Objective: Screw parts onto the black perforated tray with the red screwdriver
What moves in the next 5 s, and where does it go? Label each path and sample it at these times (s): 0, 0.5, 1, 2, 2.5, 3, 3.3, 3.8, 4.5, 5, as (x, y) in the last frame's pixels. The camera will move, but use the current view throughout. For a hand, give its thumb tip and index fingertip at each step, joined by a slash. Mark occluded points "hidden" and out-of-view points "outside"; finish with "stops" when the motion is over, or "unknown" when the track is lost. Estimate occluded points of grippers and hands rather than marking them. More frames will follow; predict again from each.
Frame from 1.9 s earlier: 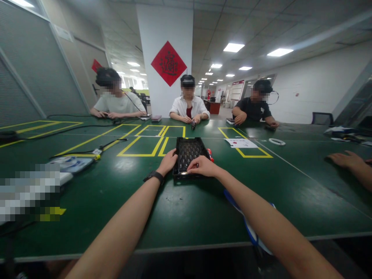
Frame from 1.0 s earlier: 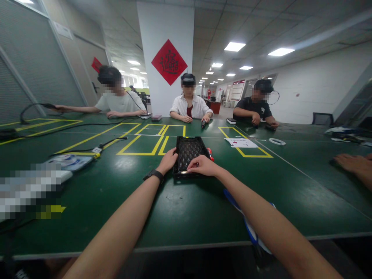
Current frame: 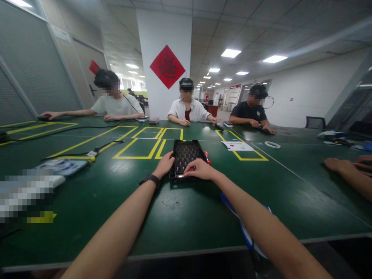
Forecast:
right hand: (186, 176)/(185, 174) (186, 176)/(185, 174) (186, 176)/(185, 174) (185, 177)/(183, 170) (186, 176)/(184, 174) (186, 176)/(184, 174) (186, 176)/(185, 175) (186, 176)/(185, 175) (186, 176)/(185, 175) (189, 163)/(188, 163)

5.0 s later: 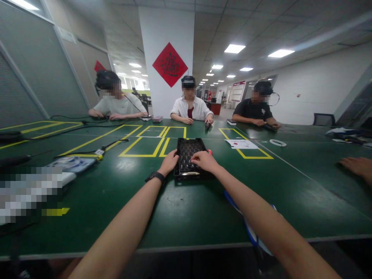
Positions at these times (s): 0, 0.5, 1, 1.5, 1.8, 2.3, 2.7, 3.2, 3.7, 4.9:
red and black screwdriver: (212, 153) (212, 153) (212, 153) (212, 153) (213, 157) (222, 147) (206, 139) (203, 139) (202, 139) (199, 141)
left hand: (177, 156)/(178, 150) (177, 156)/(178, 150) (177, 156)/(178, 150) (177, 156)/(178, 150) (177, 159)/(179, 153) (178, 160)/(182, 155) (186, 159)/(187, 159) (189, 163)/(188, 164) stops
right hand: (193, 161)/(192, 161) (185, 166)/(185, 166) (185, 171)/(184, 174) (190, 159)/(189, 159) (212, 158)/(216, 161) (214, 148)/(216, 152) (201, 144)/(201, 145) (200, 145)/(195, 145) (199, 146)/(195, 145) (196, 148)/(191, 144)

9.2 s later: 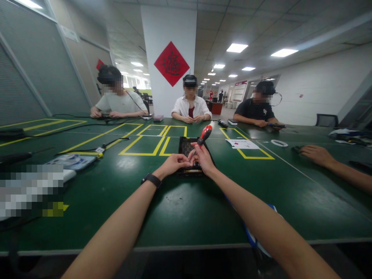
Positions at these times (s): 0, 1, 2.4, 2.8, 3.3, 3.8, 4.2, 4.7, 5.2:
red and black screwdriver: (201, 142) (218, 151) (212, 151) (212, 151) (212, 151) (212, 151) (214, 152) (216, 152) (202, 137)
left hand: (190, 165)/(190, 164) (183, 154)/(183, 151) (185, 155)/(181, 149) (184, 156)/(183, 150) (184, 155)/(184, 152) (184, 155)/(185, 153) (183, 153)/(187, 151) (197, 161)/(197, 162) (200, 162)/(198, 162)
right hand: (198, 146)/(193, 145) (216, 151)/(219, 155) (197, 165)/(196, 163) (197, 166)/(196, 167) (196, 166)/(196, 167) (200, 169)/(196, 166) (201, 161)/(198, 158) (216, 154)/(216, 157) (199, 146)/(198, 148)

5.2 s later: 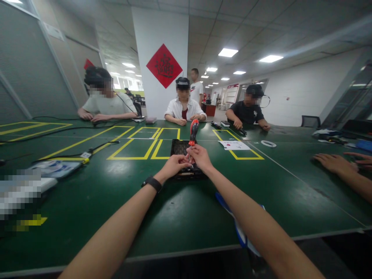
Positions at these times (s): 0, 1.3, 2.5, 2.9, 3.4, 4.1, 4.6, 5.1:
red and black screwdriver: (192, 139) (192, 140) (195, 141) (195, 140) (193, 140) (193, 141) (196, 140) (206, 149)
left hand: (191, 164)/(190, 165) (190, 165)/(189, 164) (191, 165)/(189, 164) (190, 163)/(191, 165) (191, 164)/(191, 165) (190, 164)/(191, 165) (191, 165)/(192, 165) (182, 156)/(186, 152)
right hand: (189, 148)/(189, 151) (190, 152)/(188, 148) (191, 153)/(192, 150) (193, 150)/(189, 149) (192, 150)/(188, 148) (191, 151)/(189, 150) (193, 149)/(191, 146) (199, 149)/(198, 151)

